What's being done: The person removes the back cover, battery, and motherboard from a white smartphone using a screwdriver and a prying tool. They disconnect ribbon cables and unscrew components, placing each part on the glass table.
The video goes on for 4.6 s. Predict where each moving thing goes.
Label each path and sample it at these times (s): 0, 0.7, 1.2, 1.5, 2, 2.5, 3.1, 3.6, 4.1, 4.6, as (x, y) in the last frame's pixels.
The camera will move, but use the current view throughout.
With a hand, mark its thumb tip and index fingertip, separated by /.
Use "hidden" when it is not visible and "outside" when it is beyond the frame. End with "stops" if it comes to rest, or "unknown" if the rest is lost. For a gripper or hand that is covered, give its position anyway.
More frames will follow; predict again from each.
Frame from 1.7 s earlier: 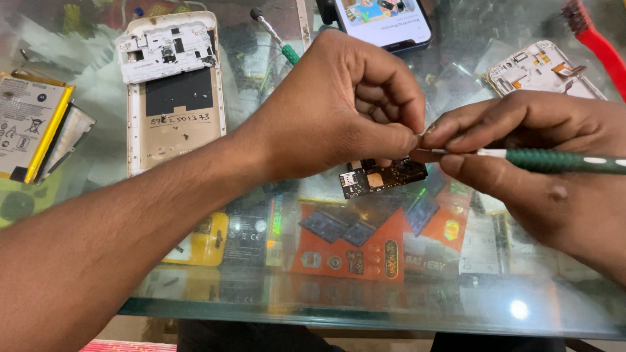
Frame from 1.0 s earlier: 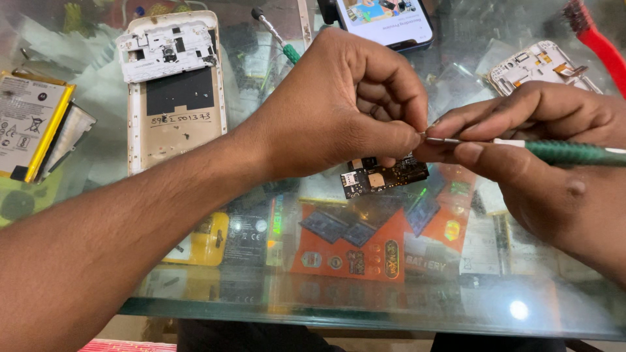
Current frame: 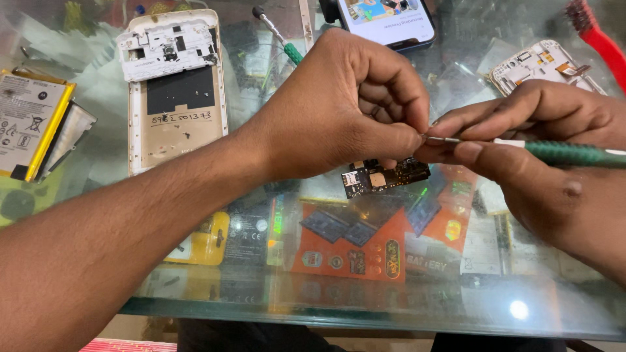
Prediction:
green-handled precision screwdriver: (560, 153) (553, 156) (553, 156) (562, 152) (558, 151) (556, 152) (553, 151) (547, 152) (568, 141) (568, 130)
tiny camera module with copper flex cable: (425, 136) (425, 138) (427, 135) (428, 131) (427, 134) (427, 138) (426, 141) (428, 147) (433, 129) (442, 138)
left hand: (415, 135)/(413, 133) (415, 135)/(417, 137) (416, 133)/(418, 132) (417, 130)/(417, 128) (417, 133)/(418, 132) (418, 136)/(421, 136) (417, 139)/(421, 136) (420, 147)/(422, 144) (425, 134)/(418, 124) (424, 128)/(419, 85)
right hand: (470, 145)/(478, 141) (467, 147)/(475, 146) (468, 150)/(472, 151) (481, 138)/(481, 141) (473, 142)/(476, 141) (475, 144)/(475, 146) (470, 145)/(470, 148) (469, 147)/(465, 153) (474, 132)/(482, 129) (468, 132)/(492, 118)

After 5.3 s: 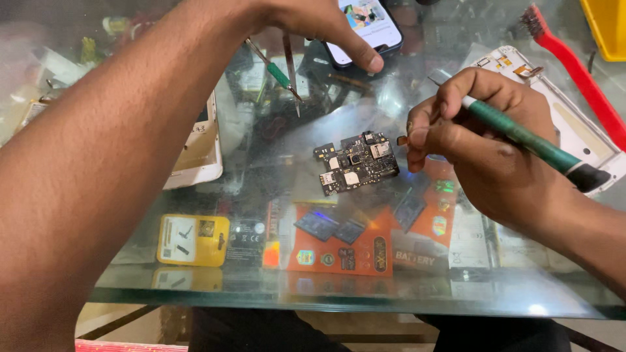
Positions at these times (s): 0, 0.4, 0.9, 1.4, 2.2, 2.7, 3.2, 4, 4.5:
green-handled precision screwdriver: (516, 133) (508, 135) (502, 137) (502, 138) (504, 139) (503, 138) (498, 110) (494, 56) (528, 80)
tiny camera module with copper flex cable: (403, 141) (399, 142) (396, 145) (396, 146) (394, 147) (392, 145) (390, 127) (377, 90) (382, 102)
smartphone with lit screen: (360, 23) (375, 7) hidden hidden hidden hidden hidden hidden hidden
left hand: (367, 73)/(350, 40) (386, 60)/(369, 38) (386, 44)/(379, 27) (377, 39)/(373, 24) unknown
right hand: (427, 129)/(446, 118) (419, 133)/(440, 121) (416, 139)/(435, 123) (416, 139)/(434, 126) (411, 143)/(433, 127) (411, 142)/(430, 125) (414, 119)/(429, 107) (401, 81)/(423, 67) (454, 84)/(424, 86)

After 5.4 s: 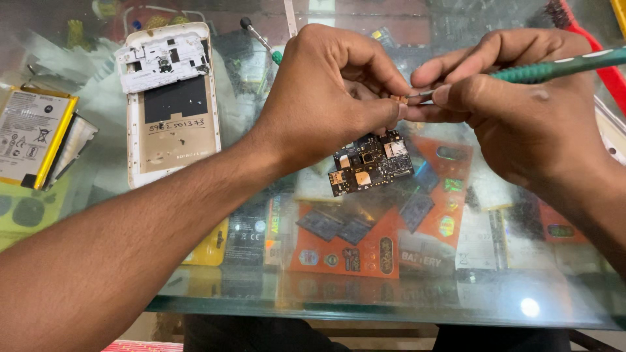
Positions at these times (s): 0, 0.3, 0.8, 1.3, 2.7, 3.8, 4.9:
green-handled precision screwdriver: (536, 72) (538, 72) (537, 70) (537, 71) (539, 74) (561, 74) (526, 112)
tiny camera module with copper flex cable: (399, 99) (398, 99) (399, 100) (405, 108) (405, 108) (410, 109) (410, 113)
left hand: (402, 98)/(397, 99) (401, 101)/(397, 99) (405, 105)/(403, 102) (408, 109)/(407, 102) (405, 114)/(405, 104) (409, 114)/(387, 66) (411, 115)/(387, 73)
right hand: (454, 84)/(453, 87) (452, 88)/(457, 88) (453, 86)/(459, 87) (456, 96)/(456, 96) (458, 97)/(461, 99) (447, 75)/(466, 88) (432, 108)/(493, 84)

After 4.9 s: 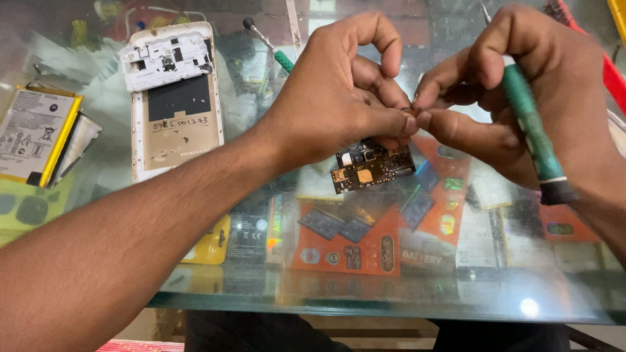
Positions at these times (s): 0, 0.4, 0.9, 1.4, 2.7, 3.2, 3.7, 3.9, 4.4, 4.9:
green-handled precision screwdriver: (525, 110) (524, 120) (545, 108) (532, 108) (543, 104) (545, 97) (544, 101) (546, 101) (553, 88) (559, 86)
tiny camera module with copper flex cable: (411, 111) (410, 109) (414, 106) (413, 108) (419, 113) (423, 120) (425, 124) (428, 125) (425, 120) (413, 98)
left hand: (412, 114)/(388, 72) (419, 118)/(392, 98) (413, 111)/(403, 103) (413, 112)/(402, 104) (421, 117)/(405, 112) (416, 114)/(399, 117) (419, 126)/(401, 129) (419, 127)/(404, 133) (414, 124)/(400, 127) (408, 100)/(403, 100)
right hand: (433, 107)/(492, 82) (432, 98)/(485, 102) (438, 90)/(494, 89) (430, 101)/(495, 86) (429, 113)/(487, 88) (453, 113)/(489, 90) (451, 120)/(491, 101) (454, 115)/(490, 109) (461, 88)/(486, 105) (444, 103)/(493, 87)

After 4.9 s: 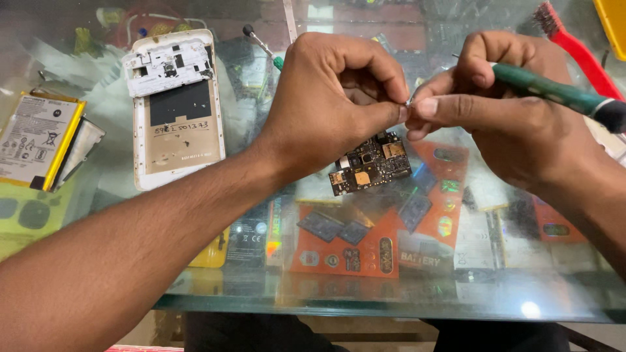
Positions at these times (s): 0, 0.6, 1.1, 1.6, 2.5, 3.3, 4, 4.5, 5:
green-handled precision screwdriver: (550, 90) (545, 91) (544, 87) (549, 91) (545, 89) (544, 89) (544, 90) (546, 93) (538, 103)
left hand: (404, 104)/(399, 104) (405, 111)/(397, 90) (404, 109)/(395, 91) (403, 99)/(400, 88) (401, 98)/(398, 88) (398, 102)/(402, 89) (397, 105)/(405, 89) (398, 100)/(398, 100) (406, 106)/(395, 112)
right hand: (439, 107)/(486, 92) (429, 110)/(483, 89) (435, 104)/(480, 86) (430, 105)/(491, 89) stops

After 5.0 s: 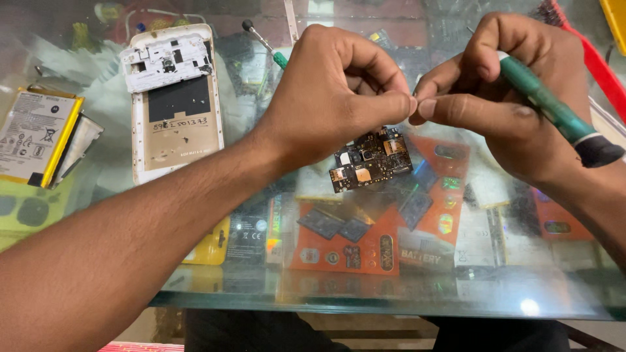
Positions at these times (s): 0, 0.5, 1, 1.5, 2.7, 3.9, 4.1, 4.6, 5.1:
green-handled precision screwdriver: (542, 98) (549, 95) (544, 96) (534, 100) hidden (526, 80) (537, 89) (518, 115) (516, 102)
tiny camera module with copper flex cable: (414, 99) (414, 98) (413, 102) (415, 102) (157, 161) hidden hidden hidden hidden
black phone motherboard: (370, 159) (370, 159) (370, 159) (370, 159) (370, 159) (370, 159) (370, 159) (381, 141) (380, 150)
left hand: (407, 102)/(396, 108) (402, 90)/(401, 99) (402, 106)/(401, 104) (406, 105)/(402, 104) (153, 176)/(142, 163) (365, 99)/(392, 95) (361, 126)/(347, 111) (371, 170)/(369, 122) (348, 175)/(383, 131)
right hand: (429, 100)/(487, 82) (431, 102)/(494, 77) (432, 107)/(491, 83) (426, 105)/(489, 87) (403, 109)/(419, 118) (470, 86)/(484, 79) (455, 79)/(452, 85) (417, 144)/(451, 123) (429, 148)/(453, 122)

